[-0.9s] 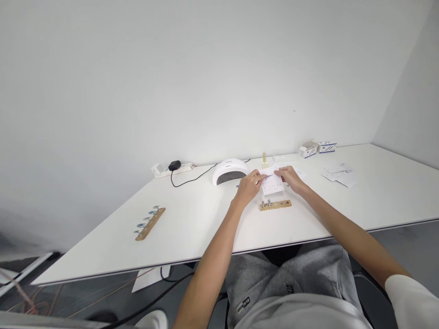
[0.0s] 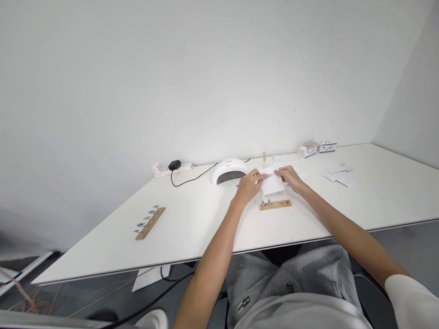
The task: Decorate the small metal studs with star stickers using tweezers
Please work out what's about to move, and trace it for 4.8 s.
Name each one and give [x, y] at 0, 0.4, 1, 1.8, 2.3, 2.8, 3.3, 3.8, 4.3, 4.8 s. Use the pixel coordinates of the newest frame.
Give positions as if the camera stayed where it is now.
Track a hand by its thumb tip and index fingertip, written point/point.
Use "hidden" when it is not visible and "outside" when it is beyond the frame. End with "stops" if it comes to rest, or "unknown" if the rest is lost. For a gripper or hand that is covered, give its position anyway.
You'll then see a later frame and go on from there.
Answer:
star sticker sheet: [272, 181] [272, 181] [277, 172] [294, 171] [296, 169] hidden hidden hidden hidden hidden
small metal stud: hidden hidden [288, 183] [288, 183] [289, 184] [287, 178] [281, 174] [278, 175] stops
right hand: [273, 172]/[282, 177] [273, 172]/[281, 177] [280, 164]/[283, 170] [298, 178]/[296, 171] [289, 187]/[287, 183] [288, 180]/[287, 179] [280, 175]/[282, 173] [279, 178]/[278, 176] stops

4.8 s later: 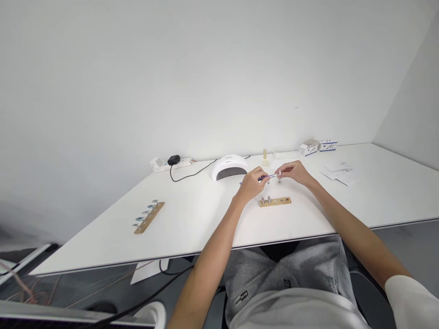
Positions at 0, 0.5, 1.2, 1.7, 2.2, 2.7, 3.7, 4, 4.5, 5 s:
purple tweezers: [265, 177] [265, 177] [265, 177] [260, 167] [254, 167] stops
left hand: [269, 176]/[268, 180] [269, 177]/[269, 180] [269, 177]/[269, 180] [263, 168]/[265, 170] [252, 159]/[249, 161] [261, 163]/[255, 165] [261, 164]/[255, 166] [259, 162]/[252, 164] [257, 161]/[251, 164] [261, 164]/[254, 166]

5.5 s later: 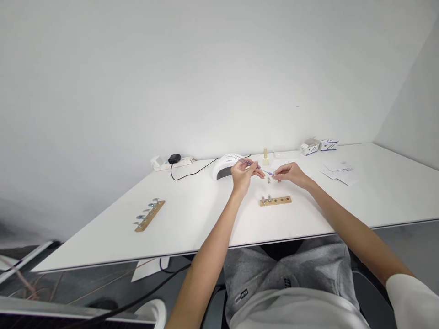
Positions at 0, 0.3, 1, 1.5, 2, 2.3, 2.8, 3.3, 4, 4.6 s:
small metal stud: [274, 175] [273, 176] [273, 175] [283, 168] [287, 170] [292, 189] [288, 196] stops
right hand: [274, 178]/[275, 176] [273, 179]/[275, 177] [273, 179]/[274, 178] [282, 169]/[284, 168] [286, 172]/[287, 171] [293, 190]/[293, 188] [287, 198]/[288, 197] [288, 197]/[288, 197] [288, 197]/[289, 197] [286, 201]/[286, 197]

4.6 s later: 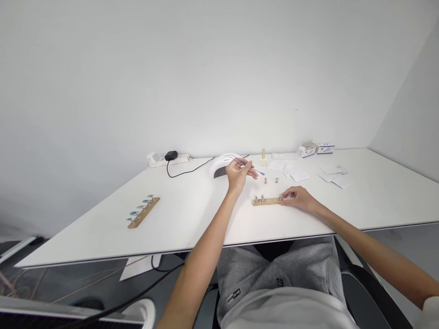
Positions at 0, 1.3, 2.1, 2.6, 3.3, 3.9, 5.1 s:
purple tweezers: [248, 166] [245, 168] [246, 161] [257, 169] [259, 172] stops
star sticker sheet: [297, 174] [296, 171] [275, 169] stops
left hand: [254, 160]/[247, 164] [248, 160]/[241, 158] [252, 160]/[253, 164] [262, 169]/[259, 172] [263, 173]/[261, 176] stops
right hand: [281, 202]/[281, 199] [293, 175]/[300, 167] [274, 168]/[272, 165] [274, 168]/[272, 166] [273, 167]/[274, 166] [273, 164]/[273, 166] [271, 166]/[272, 171]

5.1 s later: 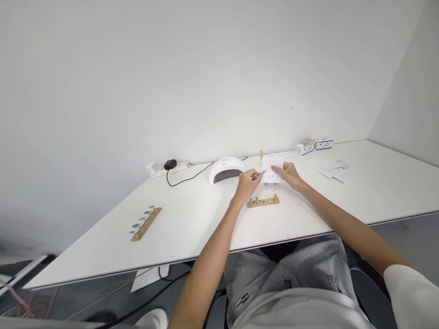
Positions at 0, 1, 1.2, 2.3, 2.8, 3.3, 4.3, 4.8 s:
left hand: [261, 175]/[260, 179] [262, 175]/[261, 179] [262, 176]/[261, 180] [262, 175]/[261, 179] [262, 175]/[261, 179] [262, 173]/[260, 176] [259, 174]/[264, 169] [262, 174]/[264, 172]

